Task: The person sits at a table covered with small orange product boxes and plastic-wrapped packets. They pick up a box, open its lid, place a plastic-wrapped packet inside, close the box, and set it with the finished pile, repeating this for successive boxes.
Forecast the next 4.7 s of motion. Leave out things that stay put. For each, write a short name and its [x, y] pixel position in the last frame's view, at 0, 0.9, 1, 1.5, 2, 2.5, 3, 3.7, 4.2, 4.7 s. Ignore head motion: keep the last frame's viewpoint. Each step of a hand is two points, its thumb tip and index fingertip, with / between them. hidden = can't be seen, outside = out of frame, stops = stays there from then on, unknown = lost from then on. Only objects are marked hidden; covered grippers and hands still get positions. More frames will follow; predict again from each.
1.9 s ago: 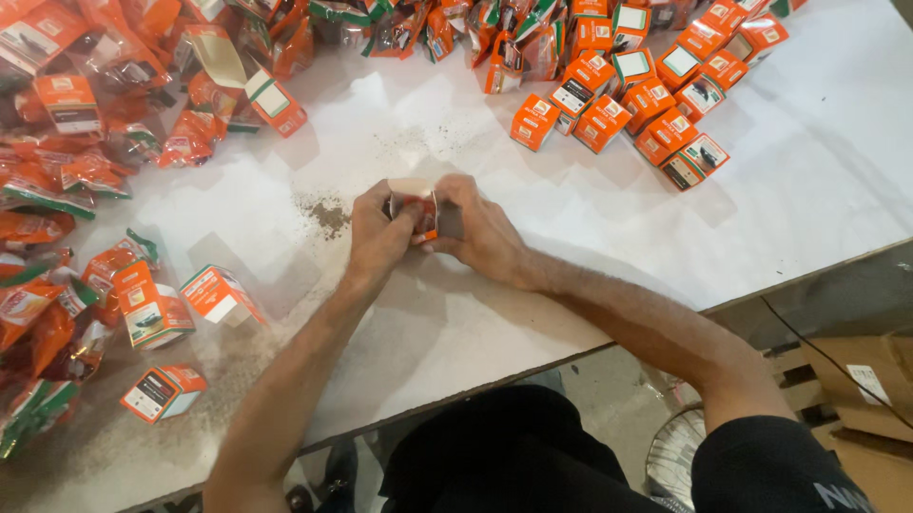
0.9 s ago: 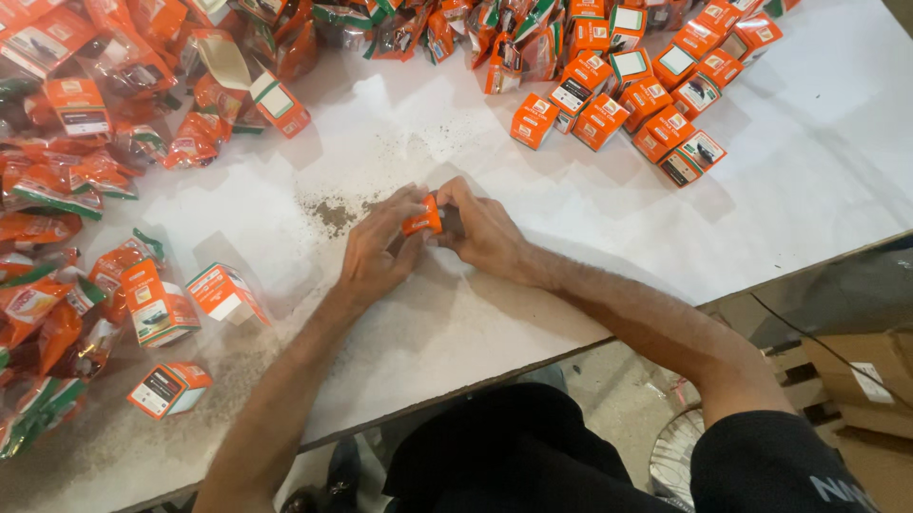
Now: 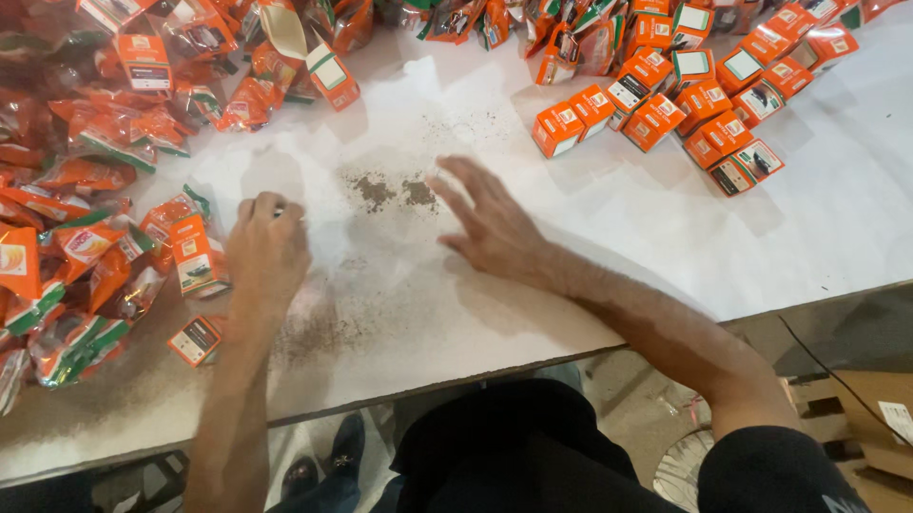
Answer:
small orange box: [280, 217] [443, 213] [447, 215] [452, 218] [440, 216] [441, 217] [447, 215] [442, 215] [526, 166] [603, 122]
small orange box: [332, 76] [332, 76] [332, 76] [332, 76] [332, 76] [332, 76] [332, 76] [332, 76] [332, 76] [486, 157]
orange and green plastic packet: [250, 105] [372, 180] [415, 213] [447, 214] [441, 213] hidden hidden hidden hidden hidden
left hand: [308, 229]/[306, 215] [383, 198]/[367, 183] [423, 213]/[403, 209] [445, 228]/[447, 210] [441, 201]/[437, 194] [439, 206]/[435, 196] [444, 224]/[436, 215] [438, 242]/[437, 225] [381, 134]/[342, 90] [439, 203]/[447, 119]
right hand: [445, 244]/[436, 175] [450, 246]/[447, 207] [452, 247]/[451, 208] [452, 244]/[453, 202] [453, 240]/[455, 192] [451, 239]/[450, 204] [452, 239]/[464, 199] [442, 241]/[434, 177] [570, 129]/[600, 71] [476, 188]/[498, 125]

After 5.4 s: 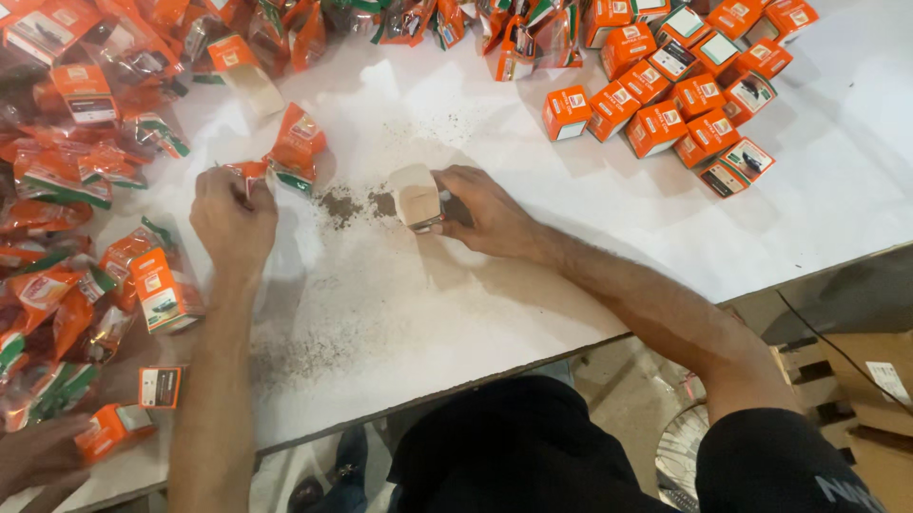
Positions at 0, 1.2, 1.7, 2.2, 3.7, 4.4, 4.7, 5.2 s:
small orange box: [418, 202] [407, 214] [417, 217] [418, 218] [531, 84] stops
small orange box: [242, 73] [242, 73] [242, 73] [242, 73] [427, 184] [439, 205] [432, 206] [411, 211]
orange and green plastic packet: [248, 175] [402, 209] hidden hidden hidden hidden hidden hidden
orange and green plastic packet: [295, 148] [295, 148] [295, 148] [295, 148] [315, 142] [431, 196] [435, 200] [416, 199]
left hand: [259, 176]/[242, 179] [412, 198]/[414, 185] [415, 202]/[417, 202] [414, 228]/[410, 217] [319, 145]/[318, 129] [431, 214]/[425, 194] [425, 194]/[413, 181] [416, 202]/[420, 189]
right hand: [437, 232]/[425, 181] [435, 238]/[415, 194] [441, 236]/[426, 197] [435, 232]/[439, 197] [437, 204]/[432, 152] [436, 237]/[428, 187] [439, 238]/[432, 179] [451, 226]/[433, 184]

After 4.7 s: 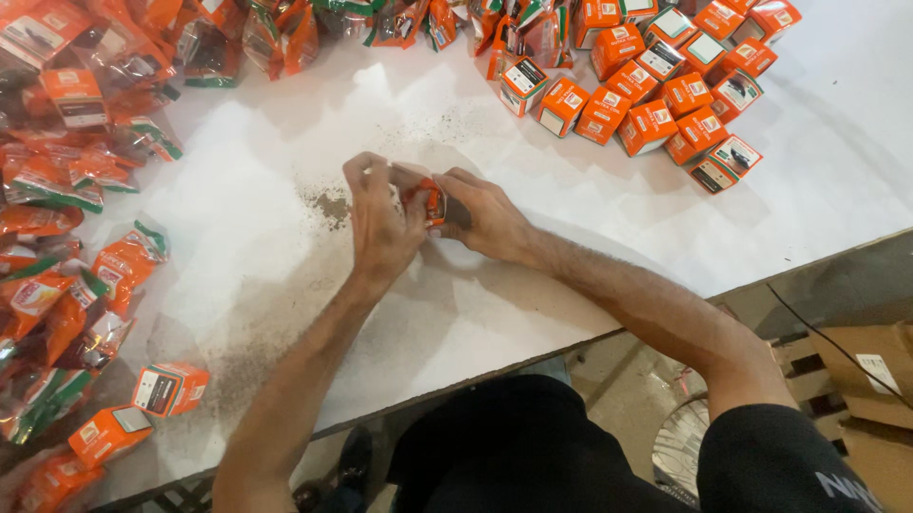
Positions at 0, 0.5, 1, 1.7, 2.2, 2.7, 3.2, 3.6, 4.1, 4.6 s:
small orange box: [425, 204] [412, 208] [416, 204] [430, 208] [451, 139] hidden hidden hidden hidden hidden
small orange box: [171, 388] [171, 388] [171, 388] [171, 388] [171, 388] [171, 388] [171, 388] [255, 324] [326, 240] [365, 206]
small orange box: [111, 435] [111, 435] [111, 435] [111, 435] [111, 435] [111, 435] [111, 435] [203, 345] [186, 319] [186, 319]
small orange box: [60, 484] [60, 484] [60, 484] [60, 484] [60, 484] [60, 484] [60, 484] [201, 304] [231, 246] hidden
orange and green plastic packet: [429, 201] [411, 199] hidden hidden hidden hidden hidden hidden hidden hidden
orange and green plastic packet: [130, 262] [130, 262] [130, 262] [130, 262] [130, 262] [130, 262] [130, 262] [224, 140] [237, 102] [237, 102]
bunch of orange and green plastic packets: hidden hidden hidden [61, 338] [61, 338] [61, 338] [30, 349] [143, 208] [125, 201] [125, 201]
left hand: [419, 195]/[407, 182] [410, 203]/[414, 190] [407, 199]/[416, 179] [417, 226]/[419, 217] [389, 221]/[382, 197] [328, 246]/[300, 222] outside [58, 215]/outside [226, 271]/[174, 247] [366, 265]/[328, 218]
right hand: [433, 239]/[426, 180] [445, 227]/[427, 185] [443, 229]/[422, 186] [436, 230]/[441, 187] [447, 159]/[451, 112] [492, 156]/[498, 86] [409, 279]/[380, 225] [311, 410]/[256, 400] [340, 256]/[306, 222] [382, 271]/[342, 222]

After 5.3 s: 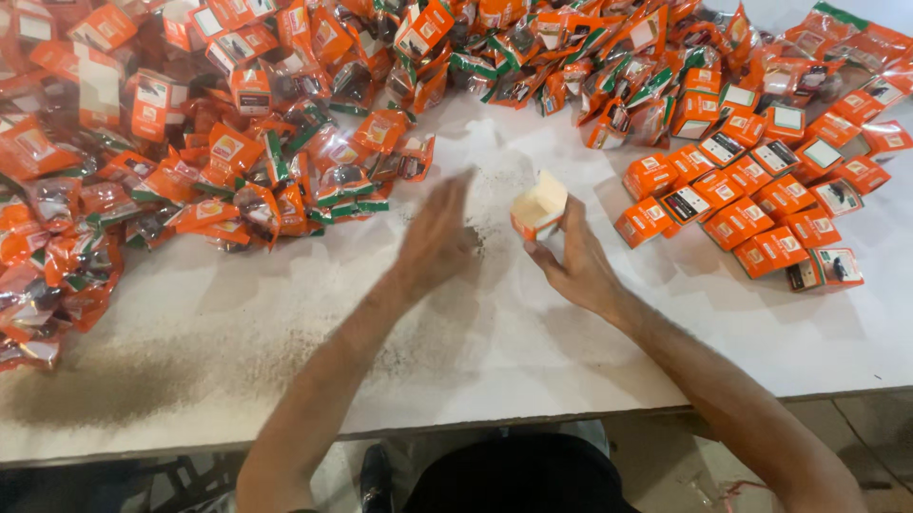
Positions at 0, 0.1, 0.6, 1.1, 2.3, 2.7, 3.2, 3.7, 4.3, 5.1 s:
small orange box: [539, 211] [545, 221] [508, 247] [507, 263] [489, 256] [495, 259] [505, 261] [505, 264] [570, 248] [660, 227]
small orange box: hidden hidden hidden hidden [433, 156] [433, 156] [433, 156] [433, 156] [443, 149] [523, 246]
orange and green plastic packet: [412, 158] [419, 153] [469, 233] [505, 262] [486, 253] hidden hidden hidden hidden hidden
orange and green plastic packet: [378, 133] [378, 133] [378, 133] [378, 133] [378, 133] [378, 133] [378, 133] [378, 133] [378, 133] [473, 217]
left hand: [461, 227]/[471, 164] [421, 177]/[426, 128] [464, 239]/[452, 222] [499, 278]/[500, 248] [490, 265]/[499, 252] [491, 248]/[494, 249] [496, 276]/[493, 254] [504, 297]/[490, 282] [439, 160]/[438, 115] [472, 219]/[484, 192]
right hand: [524, 248]/[538, 206] [538, 253]/[555, 207] [521, 278]/[517, 231] [526, 288]/[512, 239] [515, 287]/[502, 248] [512, 288]/[502, 249] [510, 285]/[517, 242] [505, 294]/[504, 232] [590, 212]/[621, 158] [522, 275]/[527, 223]

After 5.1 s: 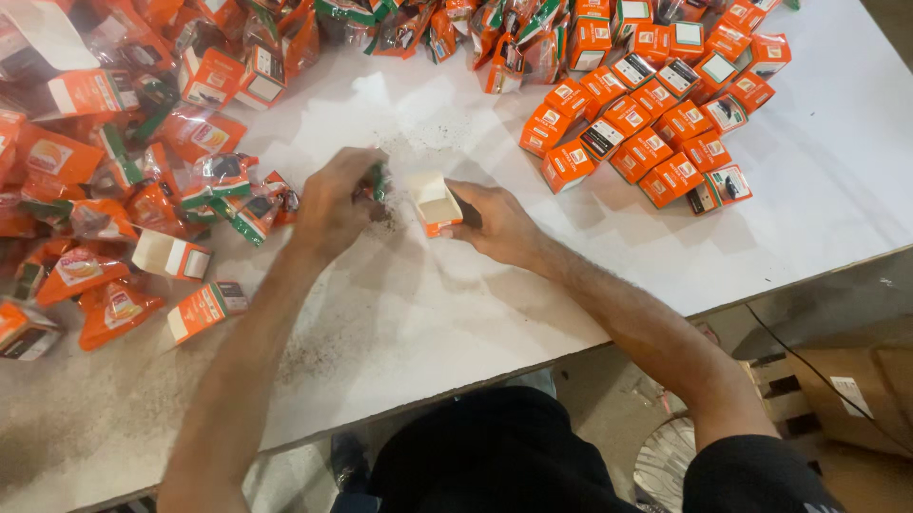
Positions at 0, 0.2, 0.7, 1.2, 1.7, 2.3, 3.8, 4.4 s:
small orange box: [437, 207] [423, 213] [422, 223] [415, 219] [416, 226] [422, 224] [515, 148] [515, 148]
small orange box: [205, 311] [205, 311] [205, 311] [205, 311] [205, 311] [205, 311] [416, 210] [418, 217]
orange and green plastic packet: [374, 185] [396, 223] [423, 220] hidden hidden hidden hidden hidden
orange and green plastic packet: [265, 205] [265, 205] [265, 205] [265, 205] [265, 205] [265, 205] [354, 207] [427, 230]
left hand: [377, 187]/[383, 155] [405, 236]/[380, 221] [420, 222]/[418, 199] [411, 203]/[417, 203] [411, 205]/[403, 212] [420, 240]/[418, 223] [359, 229]/[343, 196] [422, 231]/[420, 218]
right hand: [442, 238]/[437, 182] [434, 249]/[431, 205] [429, 254]/[427, 195] [430, 249]/[423, 209] [429, 252]/[423, 218] [430, 250]/[432, 201] [427, 246]/[434, 195] [427, 256]/[432, 210]

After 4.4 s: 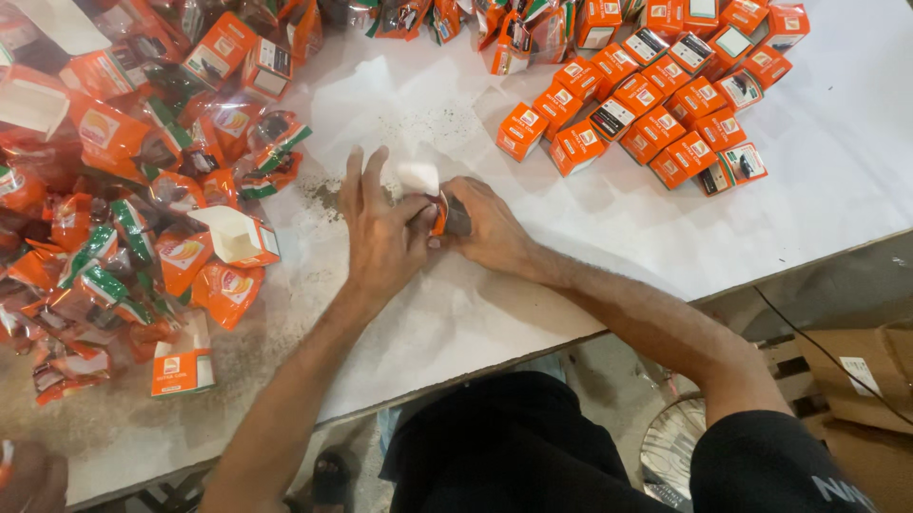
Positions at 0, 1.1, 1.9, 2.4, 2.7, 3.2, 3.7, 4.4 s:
small orange box: [424, 202] [418, 214] [423, 211] [483, 90] stops
small orange box: [241, 237] [241, 237] [241, 237] [396, 219] [417, 202] [423, 210] [422, 223] [413, 221]
orange and green plastic packet: [277, 134] [277, 134] [277, 134] [277, 134] [286, 130] [347, 181] [421, 223] [414, 222]
left hand: [428, 217]/[426, 204] [406, 209]/[408, 182] [408, 256]/[419, 223] [401, 254]/[400, 244] [300, 131]/[274, 96] [376, 204]/[348, 179] [422, 235]/[411, 213] [389, 209]/[411, 208]
right hand: [433, 243]/[437, 196] [444, 238]/[429, 197] [437, 239]/[422, 210] [418, 254]/[404, 182] [427, 226]/[425, 171] [433, 244]/[424, 194] [430, 249]/[421, 205] [431, 247]/[421, 209]

